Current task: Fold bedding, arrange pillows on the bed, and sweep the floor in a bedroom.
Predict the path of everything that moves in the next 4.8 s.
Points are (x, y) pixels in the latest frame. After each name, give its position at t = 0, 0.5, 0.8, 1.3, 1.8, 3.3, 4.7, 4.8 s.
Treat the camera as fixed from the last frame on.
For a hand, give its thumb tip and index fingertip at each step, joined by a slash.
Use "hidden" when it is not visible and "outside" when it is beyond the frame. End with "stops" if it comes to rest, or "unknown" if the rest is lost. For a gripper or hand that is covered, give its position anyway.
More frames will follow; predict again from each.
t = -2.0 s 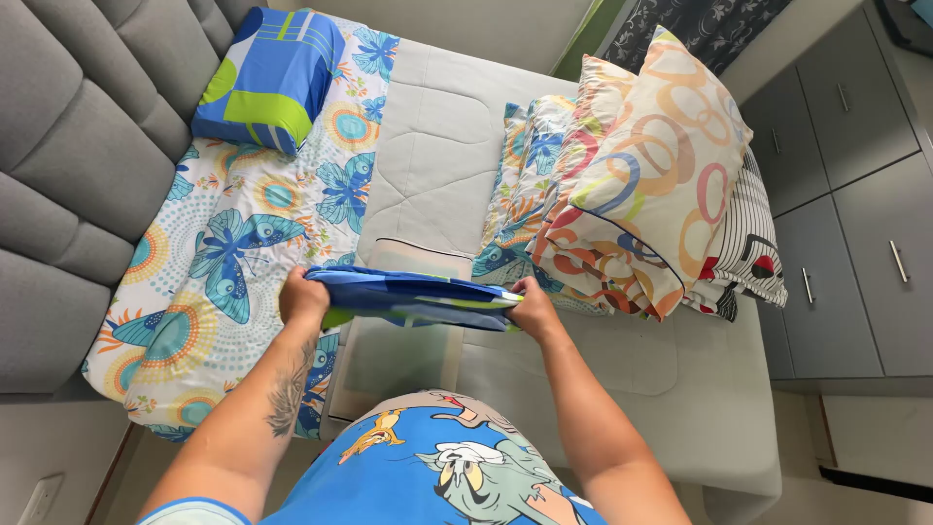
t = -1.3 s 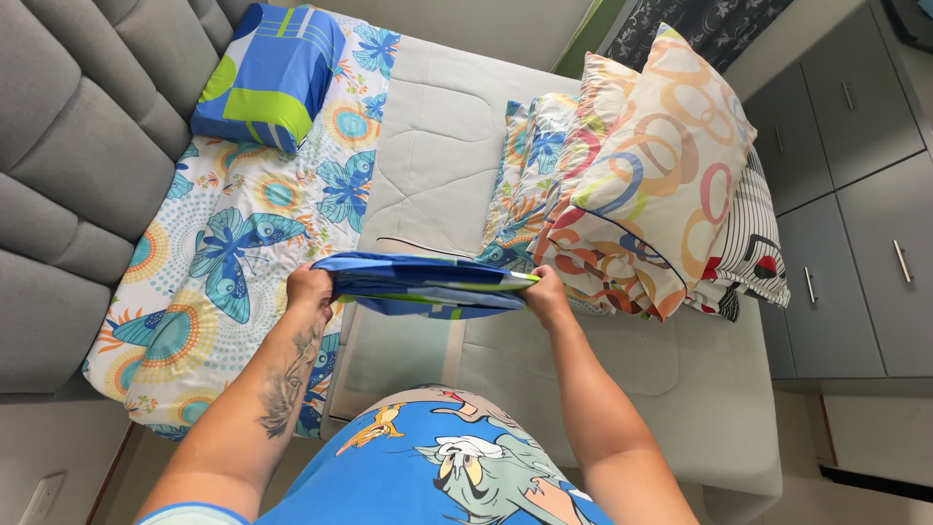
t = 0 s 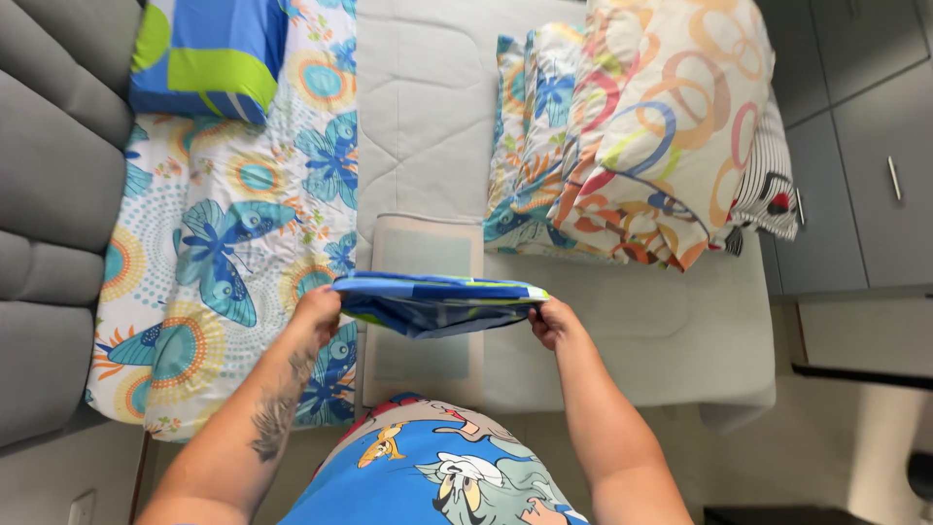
blue and green patterned pillowcase: (437, 302) (415, 213) (425, 176) (420, 234) (430, 252) (427, 302) (443, 290) (432, 292)
white and gray foam pillow: (424, 344) (424, 344) (424, 344) (424, 344) (423, 350) (419, 407) (446, 213) (443, 208)
left hand: (342, 292)/(351, 289) (337, 208)/(344, 197) (376, 202)/(381, 196) (359, 265)/(360, 261) (361, 263)/(358, 253) (355, 368)/(361, 350) (326, 239)/(322, 237) (320, 220)/(314, 220)
right hand: (530, 294)/(528, 294) (500, 226)/(494, 219) (481, 210)/(482, 203) (488, 255)/(478, 251) (495, 276)/(502, 264) (485, 359)/(480, 354) (561, 239)/(559, 231) (566, 223)/(564, 216)

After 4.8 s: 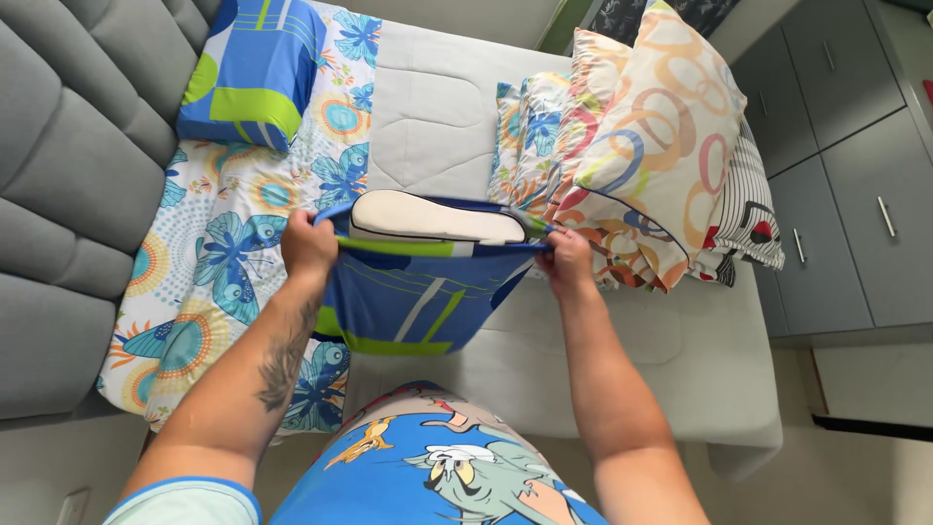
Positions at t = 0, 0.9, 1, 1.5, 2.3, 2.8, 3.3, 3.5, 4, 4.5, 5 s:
blue and green patterned pillowcase: (418, 292) (442, 267) (450, 264) (449, 269) (519, 268) (470, 285) (436, 329) (425, 335) (403, 326) (409, 331) (401, 325)
left hand: (323, 221)/(318, 222) (305, 160)/(314, 163) (313, 172)/(322, 172) (385, 165)/(400, 171) (301, 272)/(307, 266) (268, 262)/(276, 248) (241, 281)/(250, 270) (271, 283)/(282, 276) (285, 294)/(287, 295) (318, 287)/(318, 291) (489, 347)/(506, 323)
right hand: (544, 234)/(542, 228) (610, 226)/(611, 221) (609, 228)/(615, 224) (521, 223)/(547, 178) (676, 174)/(693, 164) (656, 283)/(666, 286) (624, 290)/(626, 284) (568, 285)/(571, 282) (560, 332)/(560, 329) (531, 345)/(525, 342) (528, 346)/(527, 351)

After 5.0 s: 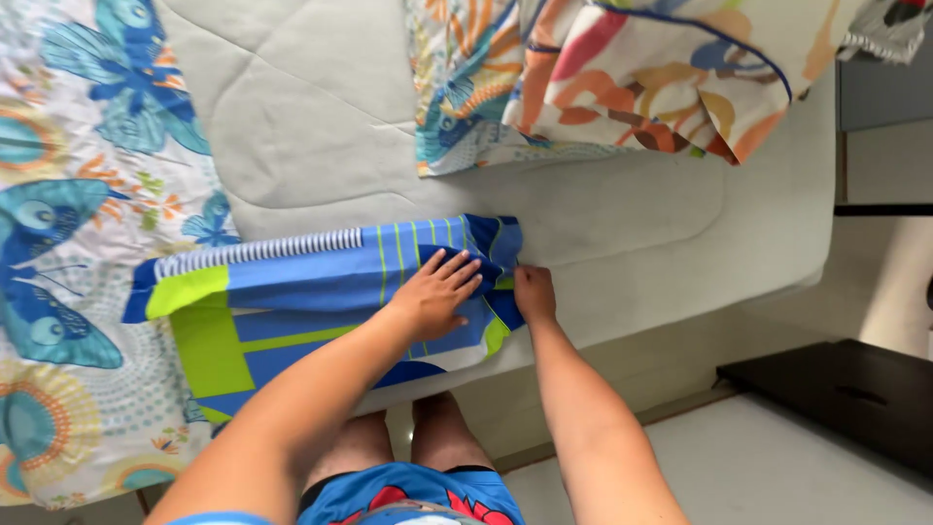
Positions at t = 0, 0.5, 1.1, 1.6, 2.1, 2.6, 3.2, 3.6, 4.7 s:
blue and green patterned pillowcase: (328, 306) (340, 306) (318, 311) (313, 307) (320, 324) (207, 355) (21, 496) (100, 466) outside
left hand: (463, 320)/(481, 275) (463, 320)/(477, 283) (446, 272)/(445, 252) (439, 257)/(440, 241) (441, 415)/(448, 320) (340, 433)/(253, 364) outside outside outside
right hand: (516, 268)/(516, 271) (507, 273)/(504, 263) (403, 344)/(416, 297) (447, 341)/(479, 309) (487, 304)/(460, 317) (396, 298)/(354, 332) (189, 385)/(174, 261) (107, 453)/(133, 385) (2, 246)/(18, 230)

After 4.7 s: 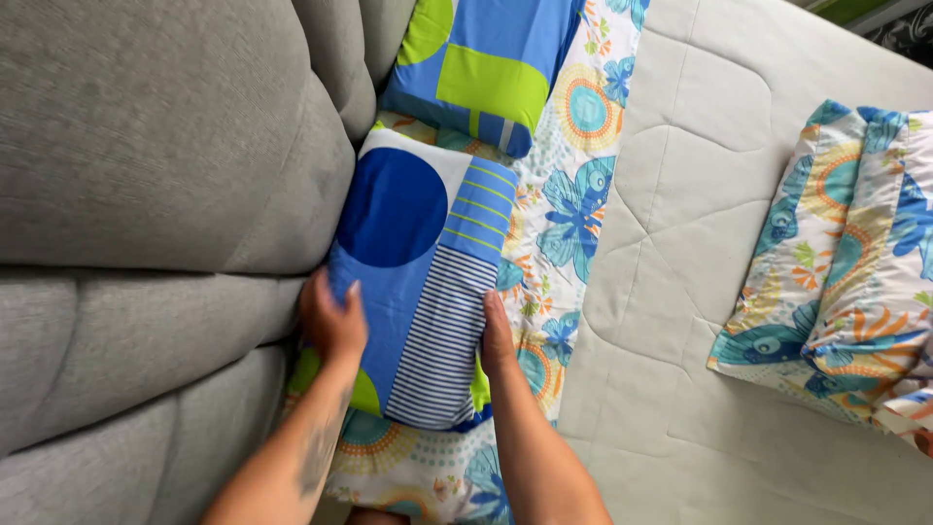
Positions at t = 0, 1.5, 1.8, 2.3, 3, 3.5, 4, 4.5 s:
blue and green patterned pillowcase: (415, 277) (408, 273) (401, 247) stops
left hand: (356, 284)/(323, 268) (355, 371)/(351, 375) (429, 451)/(414, 447) (503, 502)/(488, 480) outside outside outside outside/(843, 518)
right hand: (483, 296)/(477, 283) (432, 388)/(450, 360) (468, 434)/(467, 426) (604, 515)/(592, 499) outside outside outside outside

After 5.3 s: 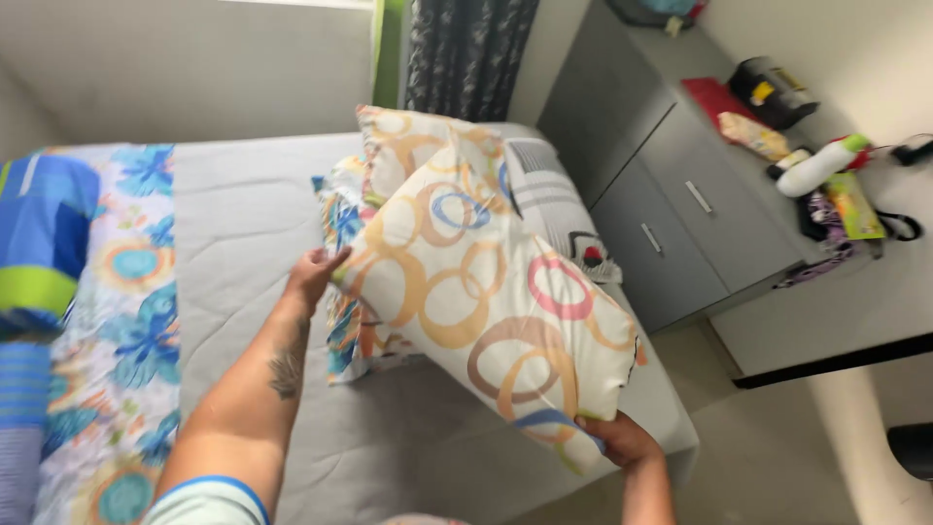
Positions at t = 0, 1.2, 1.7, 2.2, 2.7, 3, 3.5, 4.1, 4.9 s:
cream pillow with colorful rings: (488, 299) (245, 500) outside outside outside outside outside outside (13, 376)
left hand: (345, 249)/(324, 250) outside outside outside outside outside outside outside outside
right hand: (581, 416)/(568, 400) (408, 408)/(404, 385) (139, 510)/(124, 476) (16, 382)/outside (44, 466)/(104, 419) outside/(33, 398) outside outside outside

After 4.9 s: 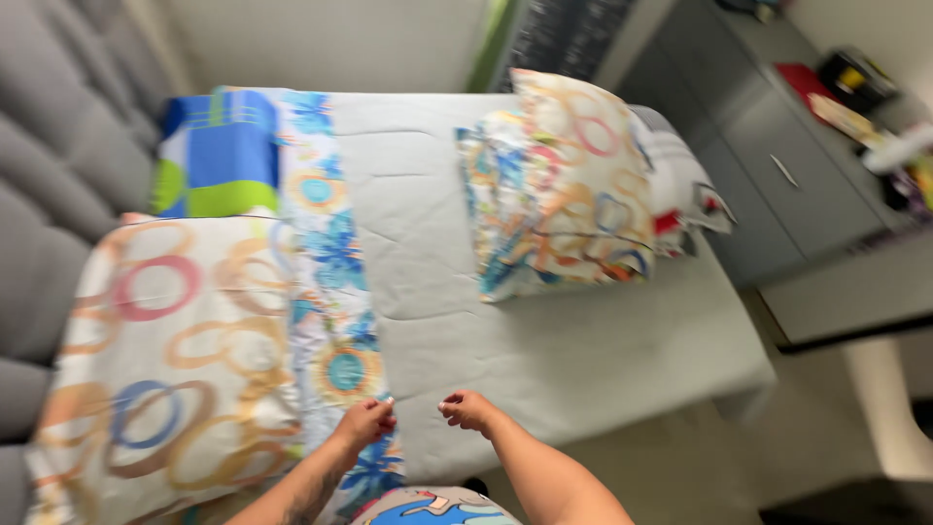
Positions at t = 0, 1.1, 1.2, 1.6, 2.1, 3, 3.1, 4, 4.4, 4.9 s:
cream pillow with colorful rings: (583, 175) (583, 175) (583, 175) (583, 175) (579, 182) (585, 165) (583, 161) (293, 87) (221, 150) (214, 148)
left hand: (391, 401)/(391, 413) (522, 316)/(525, 325) (527, 306)/(531, 315) (523, 285)/(525, 291) (546, 204)/(539, 209) (570, 189)/(563, 202) (566, 179)/(562, 181) (225, 111)/(223, 108) (160, 213)/(120, 224) (175, 215)/(149, 215)
right hand: (439, 406)/(443, 407) (588, 318)/(572, 321) (590, 305)/(572, 307) (613, 260)/(600, 262) (657, 178)/(653, 180) (633, 153)/(619, 164) (631, 152)/(621, 154) (341, 47)/(332, 39) (274, 189)/(284, 182) (282, 210)/(291, 190)

